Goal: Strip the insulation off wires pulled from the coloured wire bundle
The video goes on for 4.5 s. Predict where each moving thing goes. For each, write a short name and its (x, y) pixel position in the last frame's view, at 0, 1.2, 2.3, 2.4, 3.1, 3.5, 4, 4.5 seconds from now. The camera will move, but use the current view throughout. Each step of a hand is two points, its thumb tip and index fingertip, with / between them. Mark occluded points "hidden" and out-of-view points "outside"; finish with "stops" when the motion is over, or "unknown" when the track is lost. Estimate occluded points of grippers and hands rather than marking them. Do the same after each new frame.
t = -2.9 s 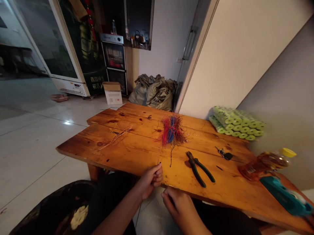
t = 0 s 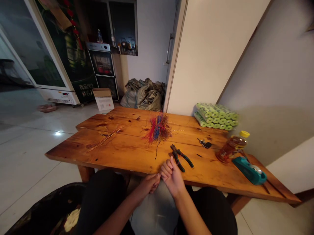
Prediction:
pink-purple wire length: (160, 173) (194, 166) (186, 166) (186, 167) (193, 168) (191, 169) (190, 175) (188, 170)
left hand: (160, 174)/(155, 184) (152, 164)/(160, 166) (148, 162)/(157, 160) (148, 163)/(158, 160) (153, 165)/(163, 164) (149, 167)/(158, 166) (148, 167)/(157, 168) (152, 165)/(160, 166)
right hand: (173, 155)/(173, 167) (189, 159)/(188, 170) (177, 159)/(178, 174) (176, 160)/(177, 174) (183, 160)/(184, 175) (179, 162)/(180, 178) (177, 165)/(177, 182) (175, 162)/(177, 179)

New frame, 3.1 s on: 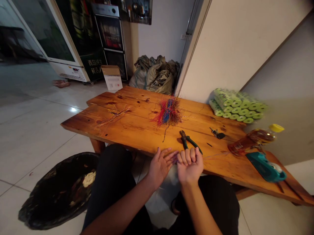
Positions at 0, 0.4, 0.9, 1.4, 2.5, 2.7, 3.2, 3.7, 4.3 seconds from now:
pink-purple wire length: (206, 157) (203, 158) (202, 163) (200, 157) (179, 162) stops
left hand: (161, 147)/(172, 148) (156, 148)/(166, 149) (156, 149)/(165, 151) (160, 147)/(169, 150) (175, 167)/(176, 163) (175, 167)/(175, 165) (174, 162)/(168, 159) (172, 162)/(174, 168) (170, 160)/(171, 166)
right hand: (196, 147)/(194, 162) (191, 148)/(190, 164) (189, 151)/(187, 168) (187, 148)/(187, 165) (201, 147)/(201, 160) (200, 146)/(200, 159) (195, 146)/(195, 160) (202, 146)/(199, 162) (201, 146)/(200, 161)

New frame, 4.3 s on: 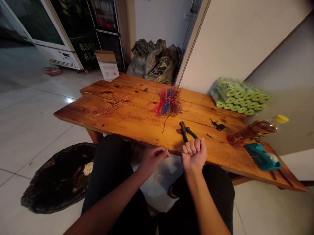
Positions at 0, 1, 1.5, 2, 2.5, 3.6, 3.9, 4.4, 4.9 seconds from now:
pink-purple wire length: (177, 153) (176, 153) (176, 152) (174, 152) (168, 141) (154, 138) (178, 134) (158, 138) (155, 125)
left hand: (169, 151)/(170, 157) (170, 152)/(171, 152) (172, 153)/(172, 155) (171, 151)/(171, 153) (162, 147)/(167, 153) (147, 132)/(146, 133) (130, 125)/(130, 124) (160, 141)/(161, 140) (155, 124)/(155, 125)
right hand: (202, 137)/(199, 152) (201, 138)/(200, 152) (199, 138)/(199, 151) (193, 137)/(192, 151) (160, 149)/(166, 163) (163, 143)/(160, 148) (181, 138)/(178, 141) (165, 142)/(163, 148) (183, 123)/(180, 124)

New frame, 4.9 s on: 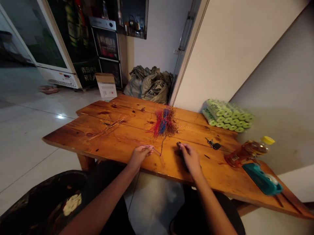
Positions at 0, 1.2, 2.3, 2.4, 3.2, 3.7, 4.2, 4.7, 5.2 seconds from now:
green-handled cutting pliers: (180, 148) (180, 148) (180, 148) (180, 148) (180, 148) (180, 148) (180, 148) (180, 148) (187, 151)
pink-purple wire length: (154, 149) (149, 149) (147, 147) (146, 148) (143, 144) stops
thin reddish wire strand: hidden (203, 160) (237, 196) (232, 195) (178, 192) (173, 186) (173, 188) (156, 168) (149, 160)
left hand: (153, 147)/(153, 148) (146, 145)/(145, 148) (144, 146)/(135, 140) (143, 145)/(135, 140) (173, 179)/(177, 179) (152, 160)/(151, 158) (156, 163)/(158, 161) (157, 162)/(158, 162) (150, 155)/(151, 155)
right hand: (181, 145)/(178, 146) (204, 159)/(203, 162) (248, 199)/(245, 206) (243, 197)/(240, 206) (180, 197)/(184, 199) (184, 199)/(188, 204) (184, 197)/(188, 200) (187, 170)/(186, 171) (185, 155)/(193, 151)

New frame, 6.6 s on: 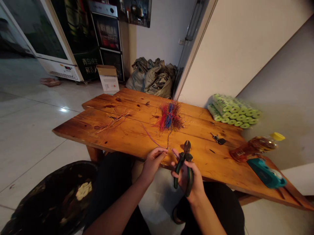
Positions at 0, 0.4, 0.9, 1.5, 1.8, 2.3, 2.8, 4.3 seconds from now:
green-handled cutting pliers: (184, 163) (184, 160) (185, 158) (180, 158) (183, 160) (182, 172) (172, 173) (175, 174)
thin reddish wire strand: (168, 151) (171, 153) (171, 154) (170, 158) (171, 159) (158, 145) (162, 150) (168, 155)
left hand: (166, 153)/(168, 152) (171, 156)/(170, 153) (168, 154)/(170, 155) (172, 161)/(171, 161) (171, 159)/(171, 161) (156, 144)/(156, 145) (160, 150)/(161, 151) (165, 156)/(165, 158)
right hand: (184, 160)/(179, 152) (184, 154)/(182, 152) (183, 154)/(183, 151) (174, 156)/(178, 154) (177, 158)/(180, 155) (178, 170)/(173, 168) (168, 178)/(163, 175) (170, 176)/(167, 176)

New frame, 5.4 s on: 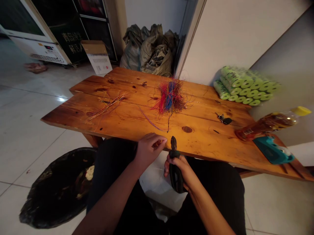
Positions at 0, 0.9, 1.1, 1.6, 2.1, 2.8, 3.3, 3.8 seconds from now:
green-handled cutting pliers: (175, 159) (176, 160) (176, 161) (176, 160) (174, 161) (178, 160) (178, 161) (182, 165)
thin reddish wire strand: (169, 140) (170, 143) (169, 144) (169, 144) (170, 145) (164, 140) (168, 146) (173, 151)
left hand: (165, 140)/(166, 143) (167, 144)/(166, 147) (167, 144)/(167, 146) (166, 144)/(167, 146) (169, 144)/(167, 150) (157, 135)/(157, 142) (161, 139)/(162, 147) (162, 148)/(166, 158)
right hand: (170, 159)/(169, 161) (174, 160)/(169, 162) (173, 161)/(169, 159) (170, 156)/(168, 163) (167, 157)/(169, 165) (173, 159)/(171, 159) (177, 162)/(171, 163) (185, 170)/(177, 177)

